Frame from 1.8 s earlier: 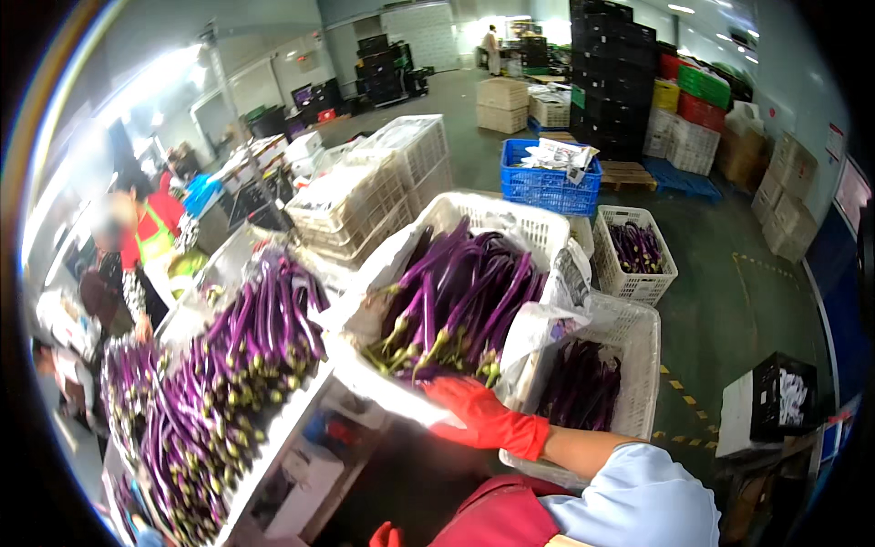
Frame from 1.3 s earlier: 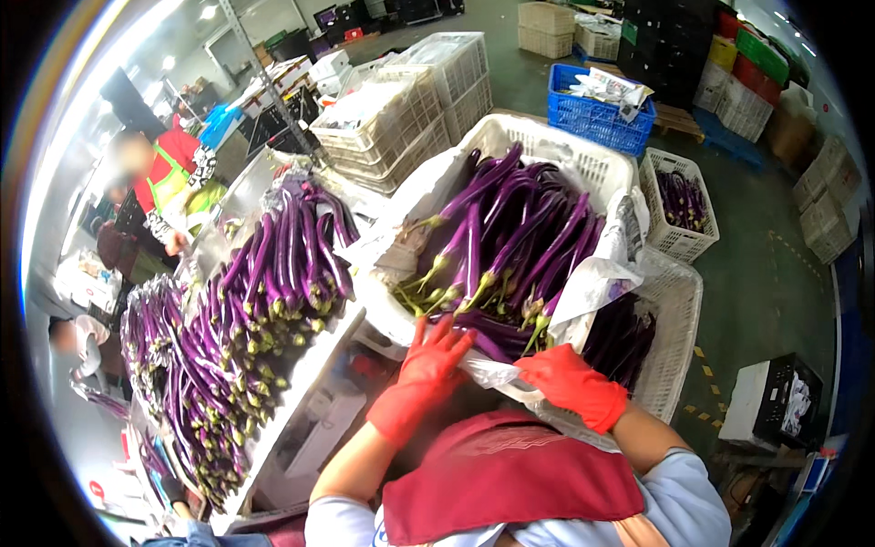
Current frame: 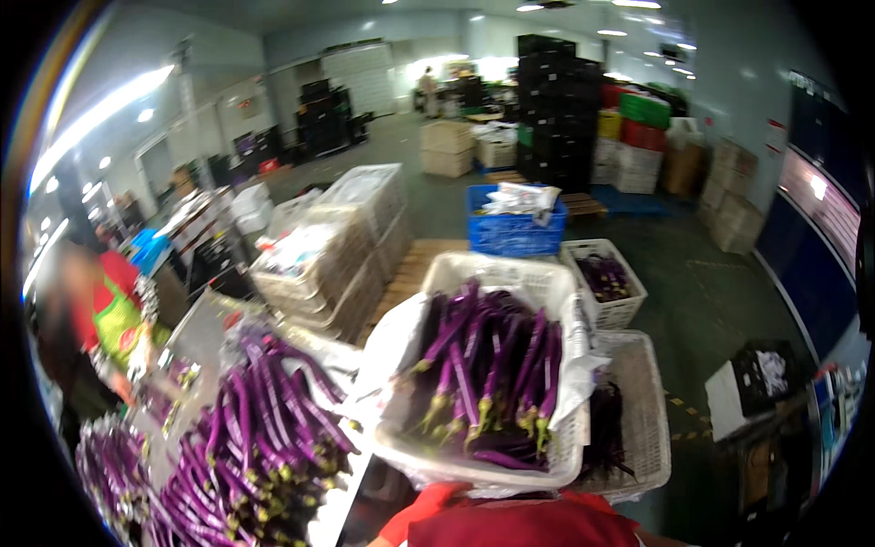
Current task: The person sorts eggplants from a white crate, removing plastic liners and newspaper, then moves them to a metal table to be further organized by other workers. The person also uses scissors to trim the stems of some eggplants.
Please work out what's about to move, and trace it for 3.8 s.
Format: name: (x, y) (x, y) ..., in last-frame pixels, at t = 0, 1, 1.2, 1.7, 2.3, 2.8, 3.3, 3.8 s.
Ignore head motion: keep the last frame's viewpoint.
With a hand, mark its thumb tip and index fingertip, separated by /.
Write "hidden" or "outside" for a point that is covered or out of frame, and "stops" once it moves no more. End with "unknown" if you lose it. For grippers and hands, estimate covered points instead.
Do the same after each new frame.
white lined crate of eggplants: (485, 372) (418, 308) stops
left hand: (467, 499)/(471, 484) (421, 534)/(416, 530) (402, 526)/(399, 515) (247, 542)/(241, 530) (196, 528)/(179, 518) (208, 505)/(170, 496) (178, 529)/(148, 519) (189, 469)/(175, 454)
right hand: (570, 507)/(571, 499) (540, 452)/(536, 455) (513, 425)/(503, 421) (350, 490)/(342, 490) (233, 442)/(225, 439) (249, 448)/(257, 447) (259, 464)/(266, 459) (255, 466)/(263, 461)

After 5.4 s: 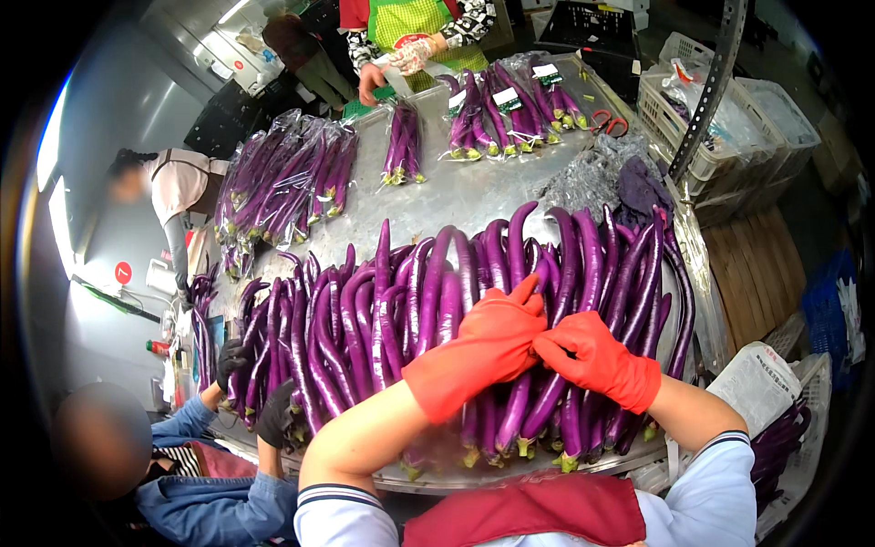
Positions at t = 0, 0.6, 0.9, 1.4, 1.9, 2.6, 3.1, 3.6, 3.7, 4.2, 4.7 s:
long purple eggplant: hidden hidden hidden hidden (533, 334) (500, 331) (532, 305) (623, 317) (626, 320) (665, 383) (566, 437)
dark curved eggplant: hidden hidden (497, 334) (497, 334) (497, 334) (468, 313) (453, 360) (489, 328) (509, 361) hidden hidden
left hand: (542, 346)/(537, 327) (504, 356)/(484, 342) (430, 343)/(420, 336) (405, 343)/(404, 336) (407, 342)/(405, 336) (497, 359)/(447, 293) (456, 334)/(438, 296) (497, 343)/(467, 277) (499, 361)/(491, 306) (479, 397)/(489, 362) (475, 488)/(494, 466)
right hand: (542, 348)/(549, 356) (541, 291)/(550, 298) (526, 263)/(534, 251) (520, 239)/(505, 239) (511, 247)/(503, 240) (469, 303)/(455, 242) (519, 260)/(501, 249) (640, 188)/(602, 184) (644, 197)/(606, 189) (706, 284)/(671, 264) (559, 483)/(548, 448)

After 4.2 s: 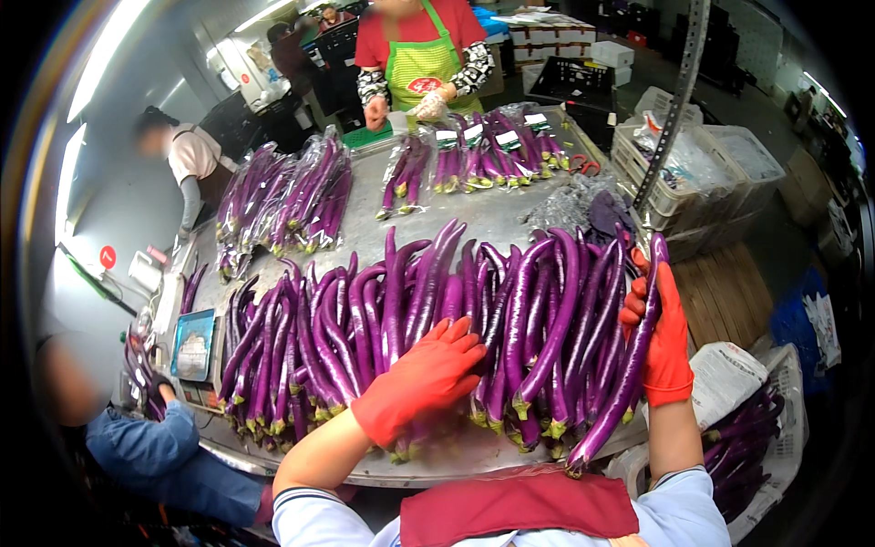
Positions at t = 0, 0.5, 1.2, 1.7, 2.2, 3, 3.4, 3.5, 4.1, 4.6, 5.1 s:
long purple eggplant: (638, 349) (558, 402) hidden hidden hidden hidden hidden hidden hidden hidden hidden
left hand: (475, 378)/(484, 347) (482, 447)/(502, 417) (525, 455)/(545, 442) (517, 355)/(502, 305) (541, 342)/(523, 297) (522, 344)/(498, 301) (533, 351)/(498, 303) (533, 351)/(499, 301) unknown
right hand: (662, 263)/(633, 254) (558, 442)/(542, 419) outside (726, 526)/(745, 513) (627, 429)/(630, 409) (698, 394)/(706, 371) (817, 369)/(826, 346) (783, 345)/(797, 321) (753, 333)/(775, 330) unknown

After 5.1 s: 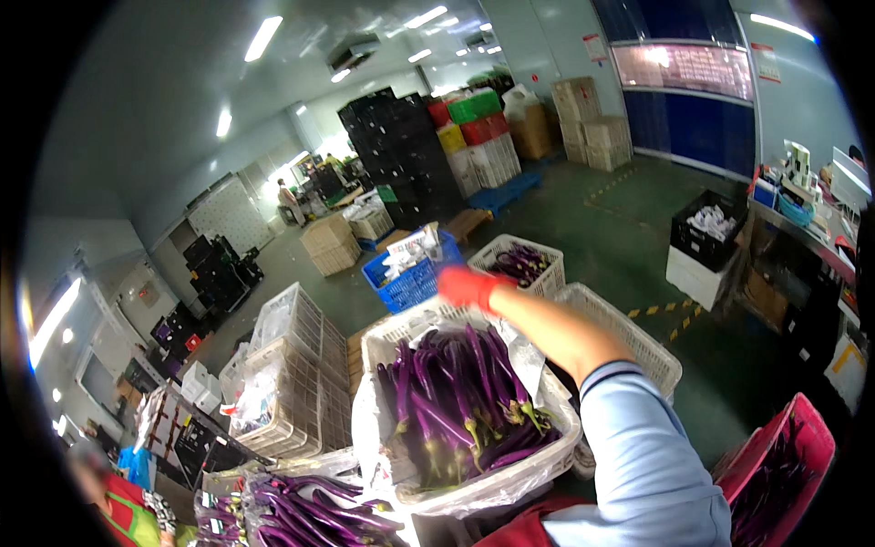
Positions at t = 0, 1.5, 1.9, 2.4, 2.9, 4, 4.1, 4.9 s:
right hand: (441, 298)/(447, 302) (463, 493)/(469, 482) (465, 492)/(473, 481) stops

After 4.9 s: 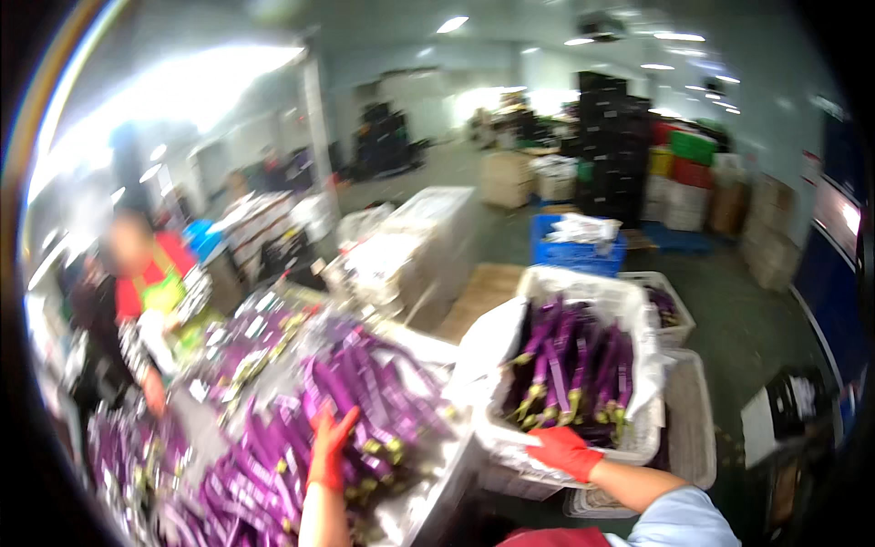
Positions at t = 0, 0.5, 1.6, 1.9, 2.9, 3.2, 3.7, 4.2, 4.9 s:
bunch of long eggplants: (372, 397) (372, 397) (381, 396) (380, 400) (346, 378) (284, 412) (220, 534) (238, 524) (238, 524)
left hand: (361, 408)/(341, 393) (369, 416)/(335, 407) (360, 408)/(357, 431) (356, 419)/(371, 424) (313, 401)/(340, 392) (238, 437)/(262, 432) (183, 539)/(187, 538) (202, 528)/(178, 511) outside
right hand: (531, 448)/(537, 443) (449, 387)/(444, 383) (406, 362)/(399, 382) (397, 361)/(392, 392) (379, 329)/(360, 356) (335, 368)/(312, 374) (213, 496)/(216, 505) (245, 453)/(248, 450) (284, 521)/(282, 512)

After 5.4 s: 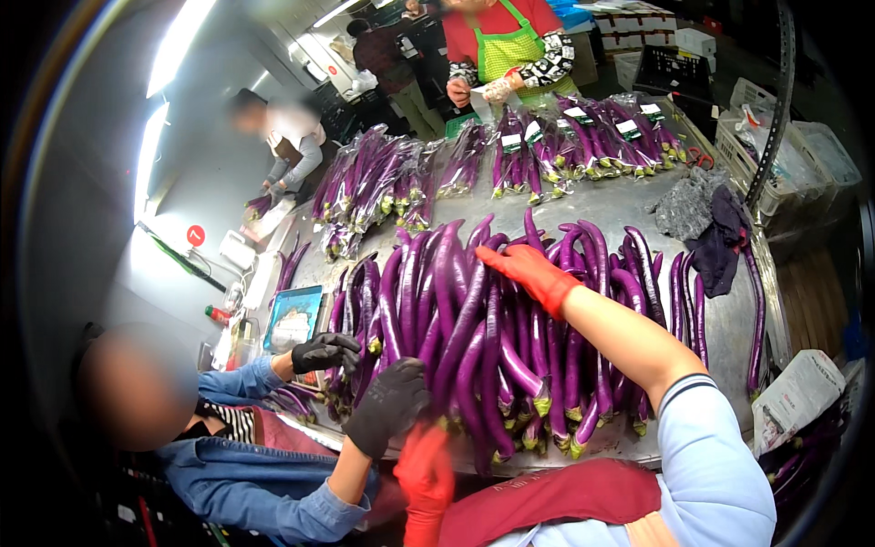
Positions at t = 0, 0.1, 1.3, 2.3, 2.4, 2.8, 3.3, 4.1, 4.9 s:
long dark eggplant with bent tip: (465, 321) (466, 323) (537, 355) (594, 349) (550, 334) (459, 347) (398, 307) (423, 304) hidden
slender purple eggplant: (759, 315) (759, 315) (759, 315) (759, 315) (756, 311) (760, 323) (625, 302) (596, 320) hidden
left hand: (440, 449)/(439, 433) (447, 457)/(445, 441) (489, 436)/(466, 406) (556, 440)/(552, 419) (533, 432)/(526, 410) (475, 401)/(463, 378) (428, 354)/(396, 324) (495, 373)/(463, 334) (525, 359)/(498, 304)
right hand: (488, 258)/(499, 265) (474, 248)/(491, 256) (602, 286)/(591, 280) (726, 292)/(719, 294) (746, 293)/(753, 277) (760, 306)/(752, 297) (626, 288)/(615, 265) (583, 305)/(582, 296) unknown

